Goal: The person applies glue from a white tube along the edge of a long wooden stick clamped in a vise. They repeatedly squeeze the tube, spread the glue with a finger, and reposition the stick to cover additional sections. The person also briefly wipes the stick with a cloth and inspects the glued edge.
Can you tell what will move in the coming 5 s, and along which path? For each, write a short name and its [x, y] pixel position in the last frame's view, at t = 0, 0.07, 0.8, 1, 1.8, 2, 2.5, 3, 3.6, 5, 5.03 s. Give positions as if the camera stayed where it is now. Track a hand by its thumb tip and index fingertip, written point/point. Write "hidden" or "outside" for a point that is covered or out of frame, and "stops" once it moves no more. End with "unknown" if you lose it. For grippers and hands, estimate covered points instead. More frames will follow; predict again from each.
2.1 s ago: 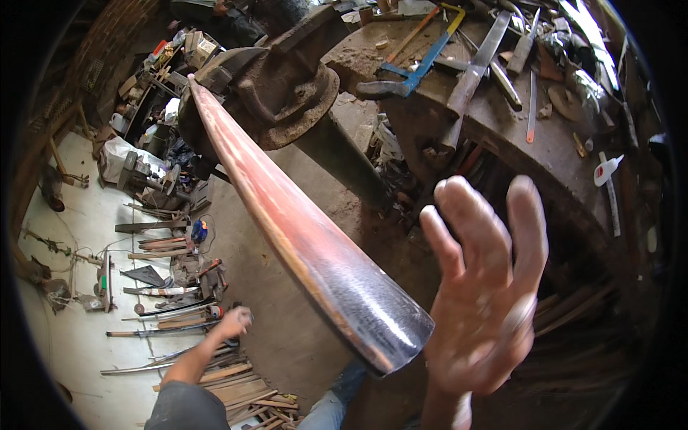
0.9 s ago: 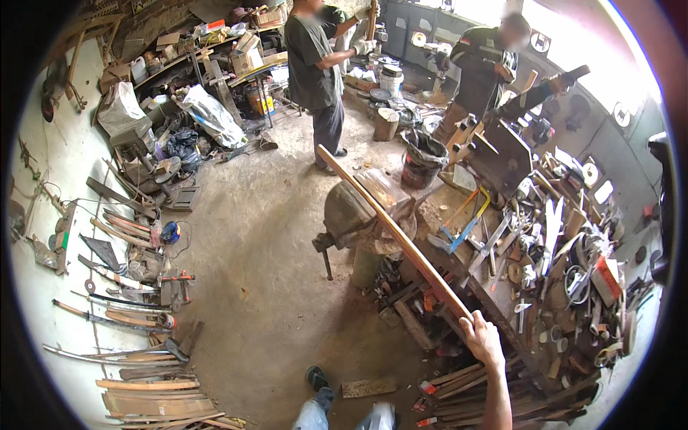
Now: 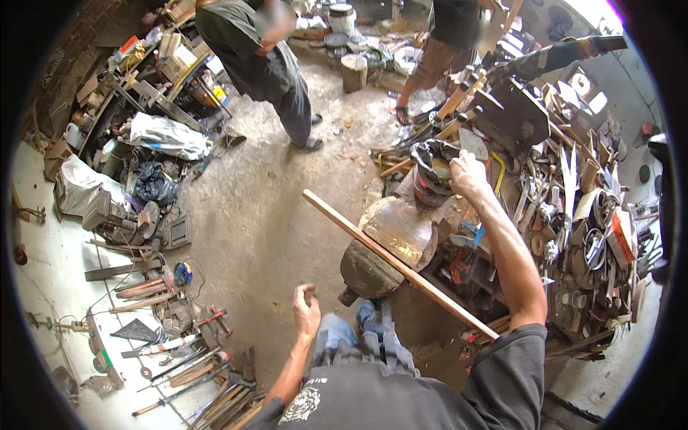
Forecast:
white glue bottle with nozzle: hidden hidden [447, 161] [443, 152] [284, 197] [291, 204] [261, 171] [263, 187] [258, 192] [334, 257] [334, 256]
left hand: [311, 295]/[311, 288] [308, 283]/[309, 276] [439, 184]/[452, 149] [446, 167]/[451, 137] [298, 189]/[302, 185] [304, 202]/[310, 203] [279, 166]/[282, 161] [280, 184]/[283, 179] [273, 190]/[277, 184] [317, 219]/[325, 202] [317, 217]/[326, 203]
right hand: [455, 176]/[457, 170] [456, 174]/[457, 169] [453, 167]/[453, 159] [448, 151]/[458, 149] [451, 181]/[452, 176] [449, 175]/[451, 174] [345, 235]/[349, 231] [410, 283]/[415, 276] [350, 268]/[381, 259] [326, 261]/[341, 258] [325, 261]/[340, 257]

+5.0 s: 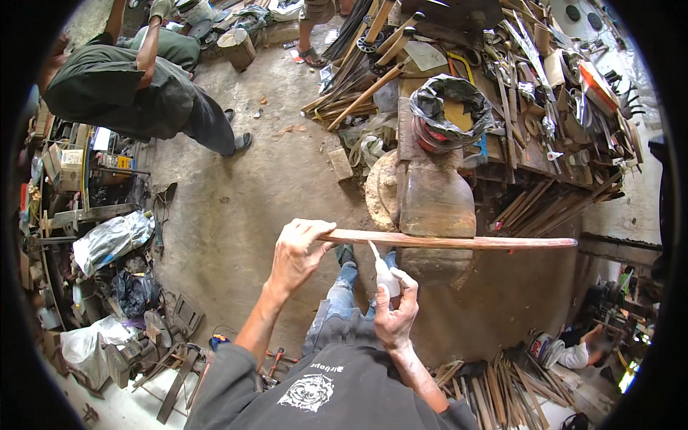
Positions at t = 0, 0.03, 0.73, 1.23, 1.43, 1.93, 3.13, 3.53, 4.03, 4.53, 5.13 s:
white glue bottle with nozzle: [386, 276] [385, 276] [390, 278] [400, 277] [391, 278] [421, 280] [455, 281] [387, 279] [372, 277] [364, 277] [474, 249]
left hand: [337, 249]/[334, 227] [335, 247]/[335, 226] [328, 247]/[325, 231] [328, 247]/[323, 230] [329, 247]/[323, 230] [326, 247]/[319, 231] [322, 244]/[317, 231] [327, 245]/[308, 221] [331, 246]/[307, 221] [330, 243]/[302, 220] [320, 243]/[322, 227]
right hand: [382, 288]/[393, 272] [381, 287]/[392, 271] [382, 286]/[398, 275] [390, 285]/[406, 276] [383, 285]/[398, 276] [411, 285]/[425, 278] [447, 284]/[458, 280] [377, 286]/[393, 277] [365, 285]/[379, 276] [354, 282]/[371, 273] [468, 255]/[485, 251]

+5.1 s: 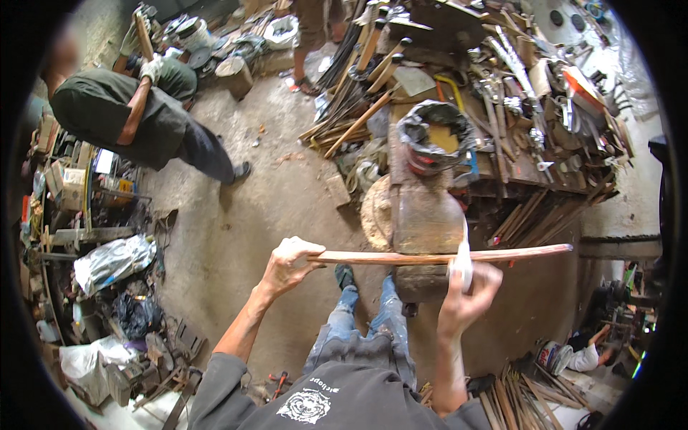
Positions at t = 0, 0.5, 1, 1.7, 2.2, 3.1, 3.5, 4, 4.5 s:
white glue bottle with nozzle: [462, 261] [472, 126] [442, 115] [428, 118] [432, 126] stops
right hand: [459, 268]/[475, 263] [448, 118]/[472, 108] [431, 121]/[444, 110] [431, 125]/[433, 114] [442, 127]/[437, 115] [458, 132]/[446, 123] [448, 134]/[448, 130] [404, 265]/[405, 259] [430, 262]/[436, 258]

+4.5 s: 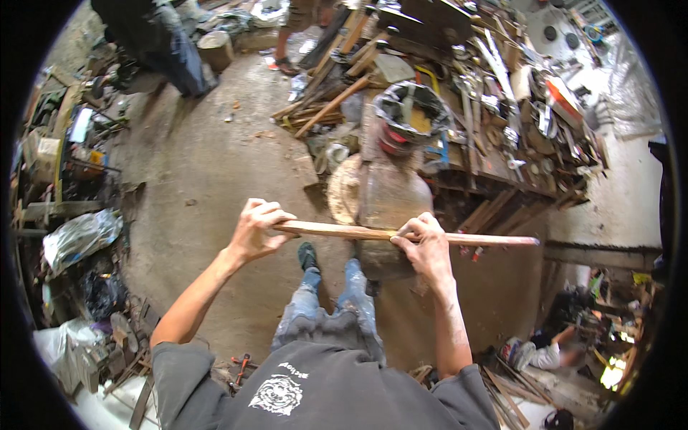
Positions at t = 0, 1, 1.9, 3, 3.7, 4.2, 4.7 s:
long reddish wooden stick: [400, 235] [413, 236] [413, 239] [478, 251] [453, 248] [447, 255] [448, 257]
metal vise handle bar: hidden [371, 286] [337, 279] hidden hidden [312, 270] [304, 279]
left hand: [289, 236]/[292, 220] [293, 234]/[295, 220] [302, 237]/[307, 218] [402, 255]/[401, 230] [364, 239]/[358, 240] [305, 255]/[300, 264] [264, 262]/[281, 262]
right hand: [395, 240]/[402, 236] [424, 276]/[408, 272] [483, 229]/[476, 231] [552, 236]/[544, 242] [526, 231]/[512, 231] [524, 234]/[507, 230] [528, 237]/[516, 235]

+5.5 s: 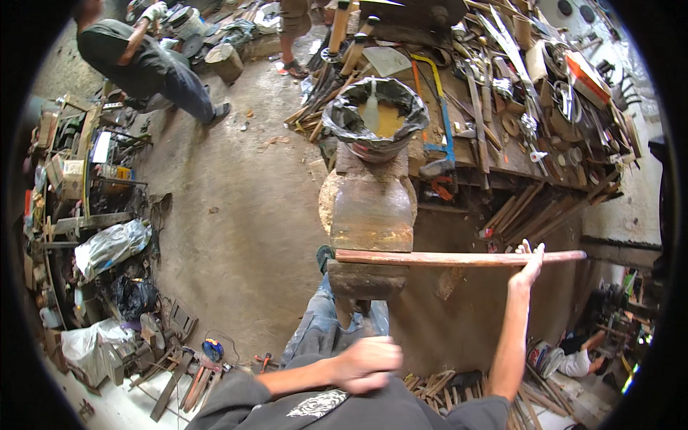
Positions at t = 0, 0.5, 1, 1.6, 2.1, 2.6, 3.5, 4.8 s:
long reddish wooden stick: [462, 260] [456, 265] [503, 266] [476, 268] [471, 261] [461, 260] [470, 279] [448, 257]
metal vise handle bar: [362, 293] [394, 295] [413, 287] [413, 287] [413, 287] [413, 287] [329, 274] hidden
left hand: [388, 380]/[384, 371] [424, 293]/[423, 290] [434, 344]/[432, 344] [340, 259]/[338, 253] [340, 260]/[338, 254] [333, 263]/[334, 255] [332, 266]/[338, 273] [371, 256]/[337, 225]
right hand: [544, 244]/[528, 242] [537, 245]/[526, 248] [600, 249]/[588, 247] [561, 253]/[565, 253] [543, 243]/[558, 264] [532, 243]/[550, 262] [539, 248]/[556, 258] [402, 118]/[413, 110]

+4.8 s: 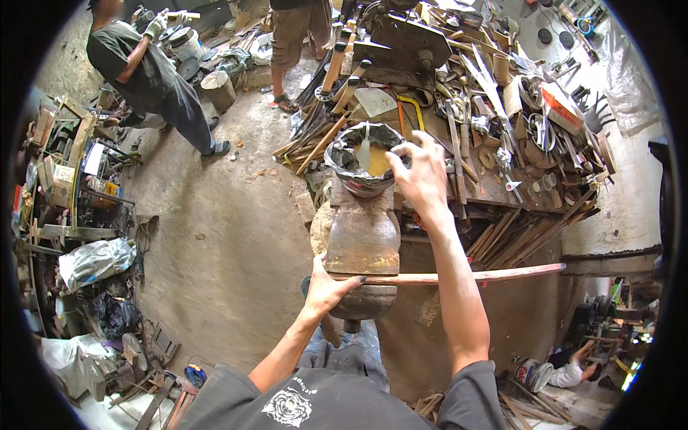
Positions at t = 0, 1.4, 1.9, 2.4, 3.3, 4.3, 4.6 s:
white glue bottle with nozzle: [364, 153] [309, 331] [217, 290] [234, 330] [240, 321] [248, 326] [250, 325]
left hand: [361, 280]/[329, 253] [314, 338]/[237, 267] [218, 277]/[204, 255] [229, 316]/[225, 313] [236, 311]/[230, 306] [245, 315]/[236, 310] [248, 315]/[238, 310]
right hand: [390, 158]/[400, 151] [311, 338]/[314, 316] [370, 155]/[369, 149] [383, 199]/[387, 195] [353, 286]/[352, 280] [378, 287]/[376, 280] [374, 294]/[380, 276]

